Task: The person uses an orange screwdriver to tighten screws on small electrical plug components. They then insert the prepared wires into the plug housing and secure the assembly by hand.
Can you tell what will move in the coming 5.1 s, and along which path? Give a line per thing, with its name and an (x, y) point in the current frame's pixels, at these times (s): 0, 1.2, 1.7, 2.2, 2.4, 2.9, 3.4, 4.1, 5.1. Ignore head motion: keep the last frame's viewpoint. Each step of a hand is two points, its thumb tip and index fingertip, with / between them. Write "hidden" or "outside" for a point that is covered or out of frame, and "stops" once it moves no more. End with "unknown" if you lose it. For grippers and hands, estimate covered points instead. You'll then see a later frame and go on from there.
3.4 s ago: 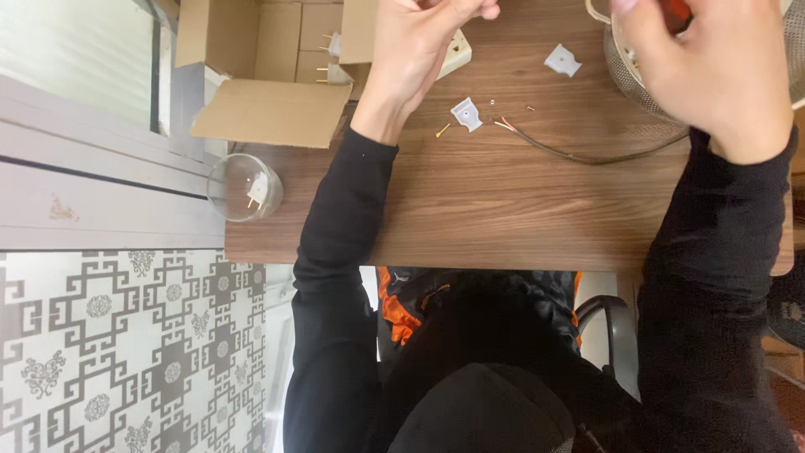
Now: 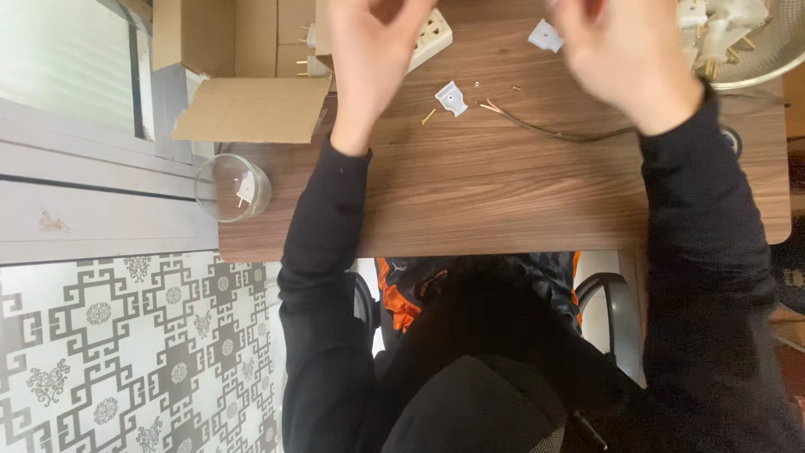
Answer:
white plug housing half (base): (546, 37) (546, 37) (546, 37) (546, 37) (546, 37) (523, 36) (490, 51) (472, 106) (452, 111)
white plug housing half (cover): (452, 98) (452, 98) (452, 98) (452, 98) (452, 98) (452, 98) (452, 98) (454, 70) (445, 62)
brass plug pin: hidden (436, 64) (447, 62) (429, 47) (426, 53) (423, 54) (441, 78) hidden hidden
left hand: outside/(422, 26) (427, 75)/(434, 66) (445, 72)/(443, 66) (431, 61)/(428, 39) (426, 67)/(429, 46) (422, 68)/(426, 44) (441, 89)/(447, 74) (444, 78)/(449, 59) (448, 97)/(442, 92)
right hand: (546, 9)/(564, 21) (556, 90)/(570, 83) (465, 82)/(461, 66) (454, 92)/(466, 79) (522, 47)/(526, 28) (531, 46)/(526, 35) (503, 44)/(492, 33) (474, 88)/(462, 92) (445, 95)/(444, 93)

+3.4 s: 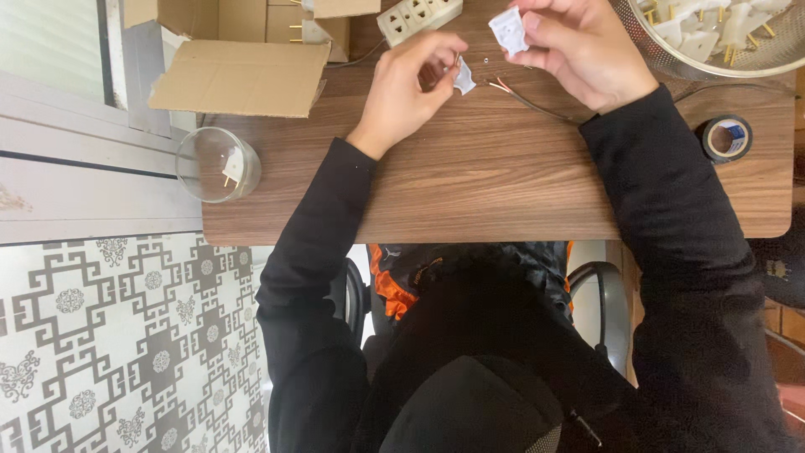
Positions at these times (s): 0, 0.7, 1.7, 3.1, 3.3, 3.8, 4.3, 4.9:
white plug housing half (base): (509, 30) (486, 90) (465, 94) stops
white plug housing half (cover): (463, 77) (466, 50) (458, 41) stops
brass plug pin: (455, 58) hidden hidden (452, 85) (453, 85) hidden hidden (451, 83)
left hand: (454, 70)/(463, 54) (454, 58)/(463, 37) (461, 79)/(455, 73) (443, 85)/(446, 89) (442, 83)/(447, 90) (448, 89)/(448, 93) (447, 86)/(453, 82) (445, 84)/(448, 68)
right hand: (524, 23)/(512, 9) (489, 70)/(476, 74) (459, 76)/(457, 75) (469, 103)/(462, 82) (468, 103)/(460, 89) (468, 104)/(460, 90) (471, 103)/(463, 84) (467, 103)/(468, 80)

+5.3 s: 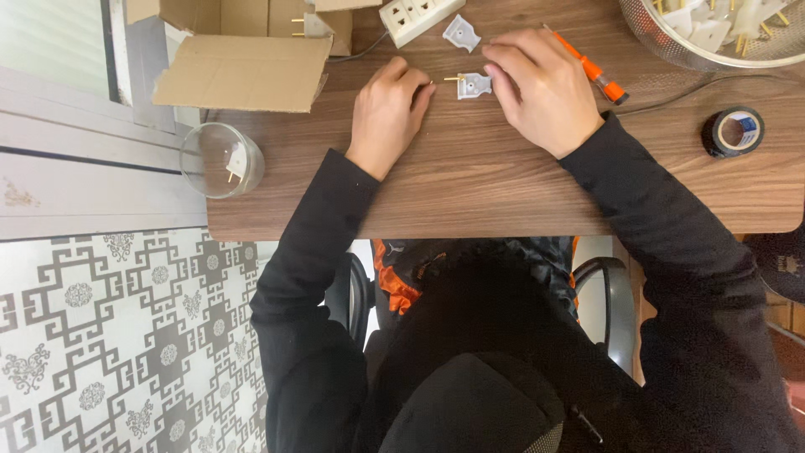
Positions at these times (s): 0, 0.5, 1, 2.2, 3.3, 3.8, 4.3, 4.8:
brass plug pin: hidden (447, 78) (460, 84) (458, 93) stops
left hand: (432, 88)/(421, 88) (442, 80)/(453, 62) (456, 89)/(456, 77) (448, 94)/(452, 96) (447, 93)/(451, 91) (444, 94)/(454, 90) (456, 95)/(454, 94) (454, 93)/(454, 93)
right hand: (493, 62)/(487, 53) (464, 89)/(467, 85) (466, 85)/(468, 83) (467, 94)/(468, 90) (469, 93)/(468, 94) (478, 91)/(468, 95) stops

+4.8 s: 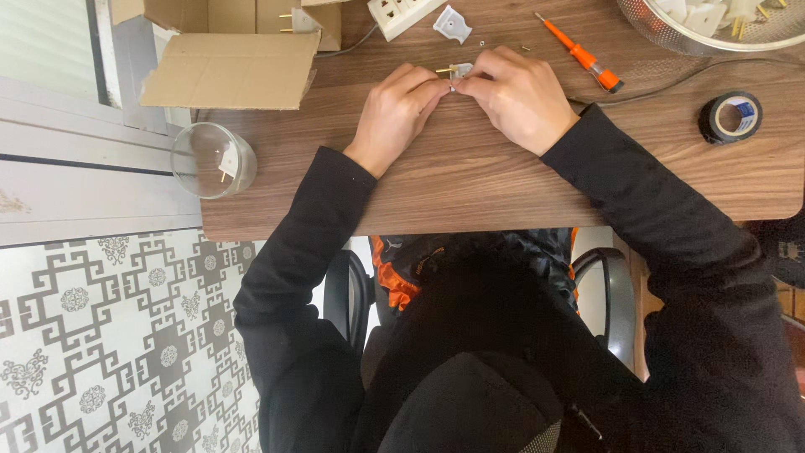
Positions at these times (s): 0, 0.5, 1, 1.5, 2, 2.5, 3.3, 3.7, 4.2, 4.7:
white plug housing half (cover): (452, 24) (452, 24) (452, 24) (452, 24) (452, 24) (452, 24) (452, 24) (452, 24) (452, 24) outside
left hand: (446, 86)/(446, 87) (444, 88)/(443, 90) (442, 86)/(444, 89) (439, 92)/(442, 83) (438, 86)/(438, 87) (437, 87)/(437, 92) (444, 88)/(443, 86) (449, 90)/(438, 77) (391, 68)/(439, 51) (416, 60)/(416, 38)
right hand: (470, 82)/(461, 87) (471, 81)/(461, 84) (475, 82)/(462, 86) (478, 82)/(462, 81) (474, 81)/(459, 79) (476, 87)/(459, 83) (480, 86)/(459, 80) (472, 84)/(462, 78) (461, 25)/(472, 13) (456, 10)/(466, 7)

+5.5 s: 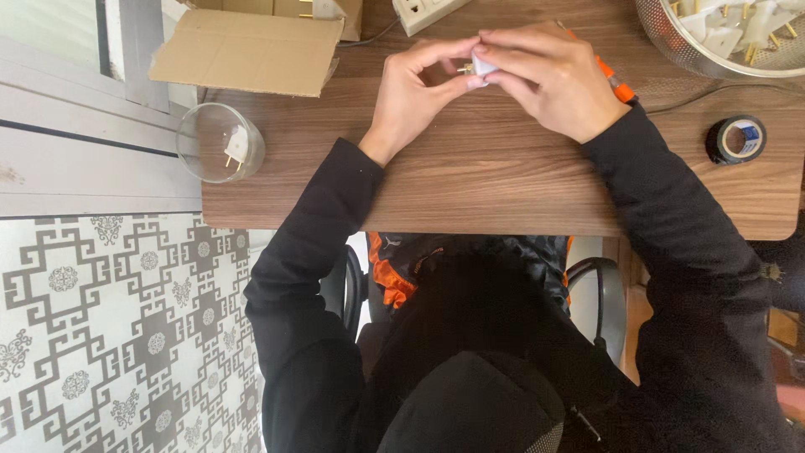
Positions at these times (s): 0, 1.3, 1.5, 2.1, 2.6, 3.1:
white plug housing half (base): (481, 74) (477, 77) (475, 77) (484, 77) (492, 86) (495, 58)
white plug housing half (cover): (484, 63) (477, 72) (475, 72) (485, 73) (492, 82) (496, 54)
brass plug pin: (463, 69) (460, 70) (458, 71) (462, 69) (469, 60) (476, 50)
brass plug pin: hidden (462, 84) (461, 84) (468, 79) (474, 84) (480, 66)
left hand: (482, 83)/(478, 41) (468, 92)/(476, 25) (470, 92)/(477, 29) (481, 86)/(481, 60) (486, 95)/(485, 69) (500, 81)/(492, 39)
right hand: (487, 73)/(477, 56) (478, 83)/(473, 74) (477, 84)/(472, 76) (483, 77)/(483, 63) (486, 84)/(494, 74) (496, 64)/(505, 53)

